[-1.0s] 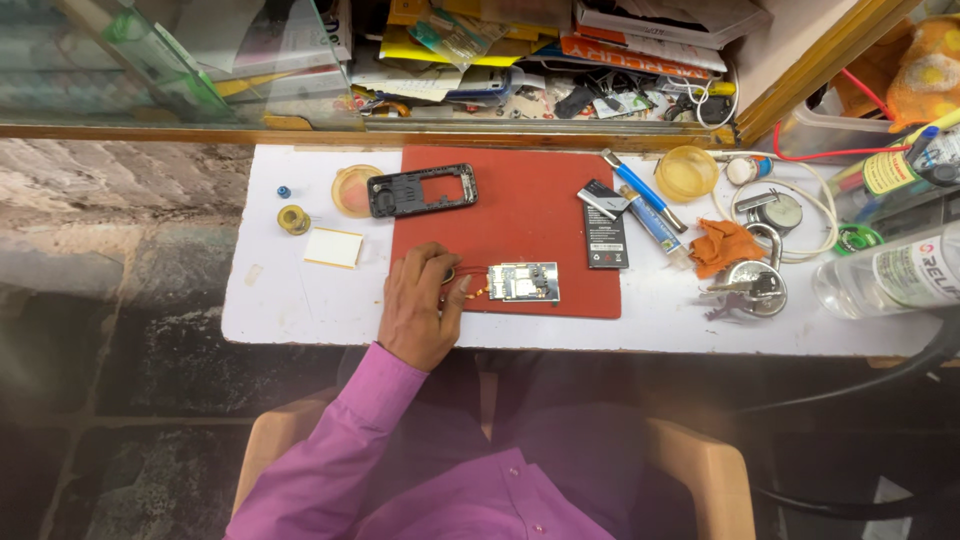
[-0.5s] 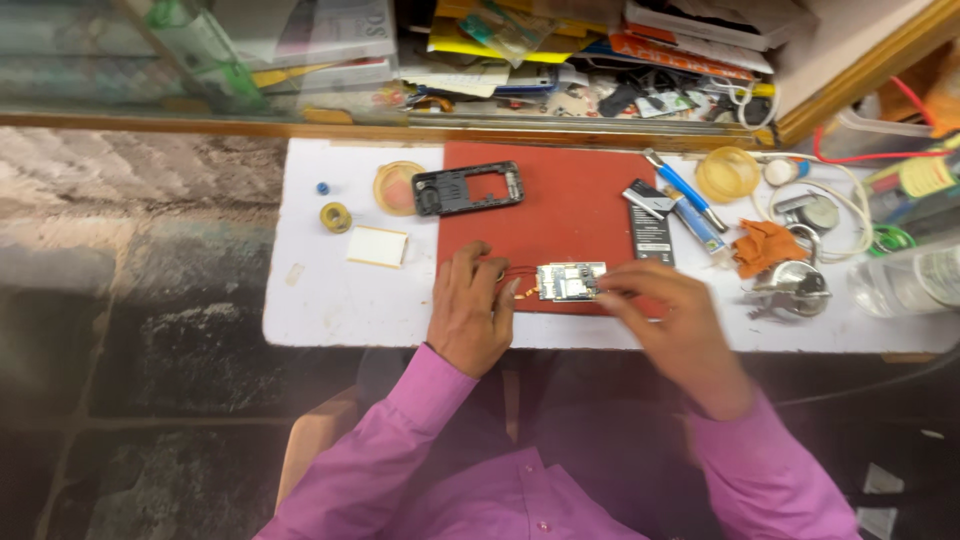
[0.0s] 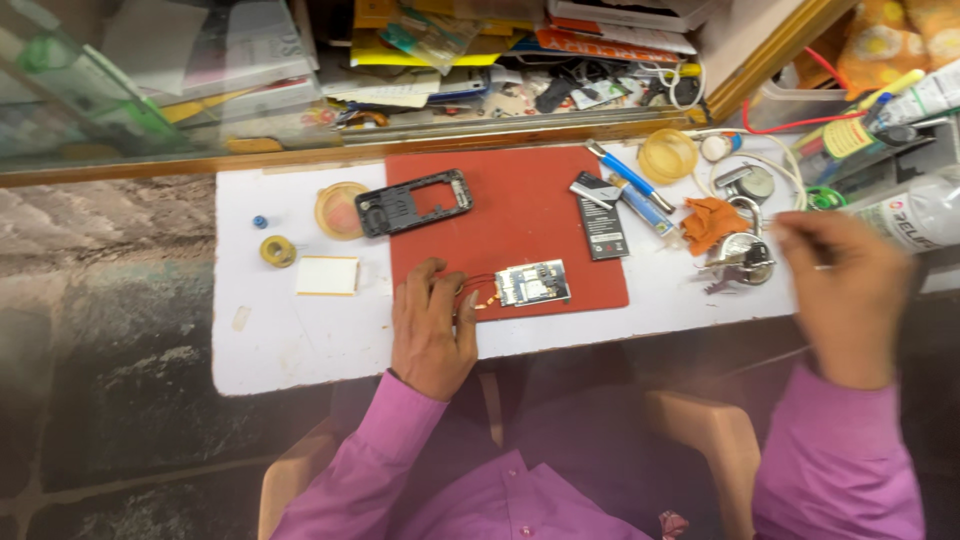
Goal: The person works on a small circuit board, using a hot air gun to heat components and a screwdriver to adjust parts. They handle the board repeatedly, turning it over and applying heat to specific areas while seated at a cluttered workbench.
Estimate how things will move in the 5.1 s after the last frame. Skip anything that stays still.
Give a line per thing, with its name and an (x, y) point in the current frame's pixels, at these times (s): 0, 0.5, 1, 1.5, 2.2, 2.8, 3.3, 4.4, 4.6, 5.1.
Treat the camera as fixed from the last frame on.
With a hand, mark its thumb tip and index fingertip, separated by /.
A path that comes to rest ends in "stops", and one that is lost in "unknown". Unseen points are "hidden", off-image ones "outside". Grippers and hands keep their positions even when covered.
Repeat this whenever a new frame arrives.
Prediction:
left hand: (469, 299)/(461, 279) (467, 296)/(459, 277) (464, 295)/(458, 274) (467, 297)/(457, 277) (466, 337)/(465, 323) (538, 516)/(528, 504) (530, 502)/(535, 494) outside/(567, 522) (548, 534)/(562, 520) (535, 507)/(541, 478)
right hand: (773, 238)/(778, 222) (837, 240)/(844, 228) (826, 274)/(833, 266) (781, 305)/(797, 288) (742, 281)/(782, 242) (694, 322)/(704, 347) (657, 340)/(674, 363) (755, 247)/(760, 235) (754, 212)/(759, 201) (650, 187)/(649, 176)

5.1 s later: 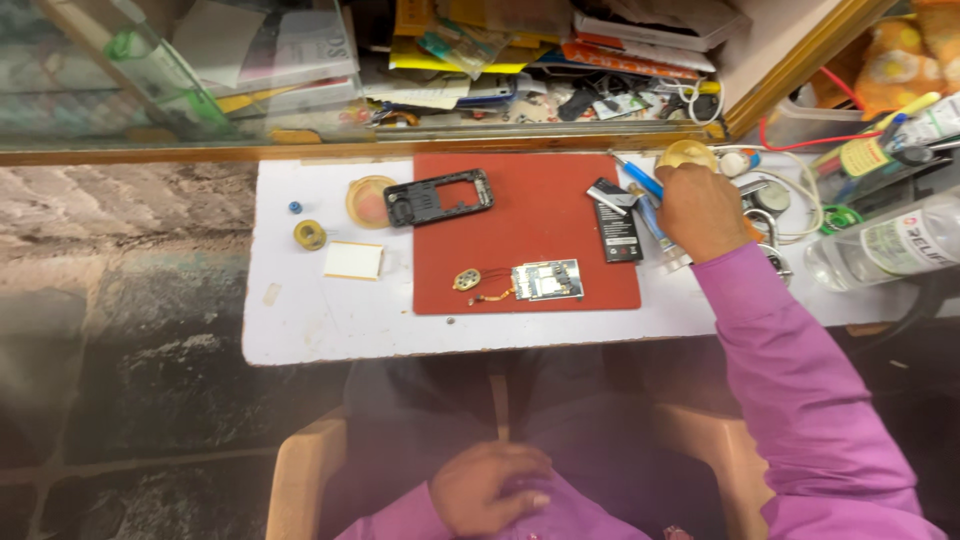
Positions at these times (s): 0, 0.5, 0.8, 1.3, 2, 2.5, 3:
blue-handled screwdriver: (646, 181) (647, 220) (565, 236) (543, 229) (538, 231) (538, 185) (534, 205)
left hand: (542, 503)/(549, 477) (532, 356)/(521, 315) (537, 341)/(513, 291) (534, 341)/(511, 291) (534, 343)/(510, 293) (529, 346)/(508, 300) (521, 362)/(505, 317)
right hand: (666, 200)/(666, 190) (614, 240)/(614, 228) (531, 255)/(537, 244) (511, 246)/(524, 252) (513, 241)/(527, 246) (545, 220)/(569, 210) (640, 232)/(651, 212)

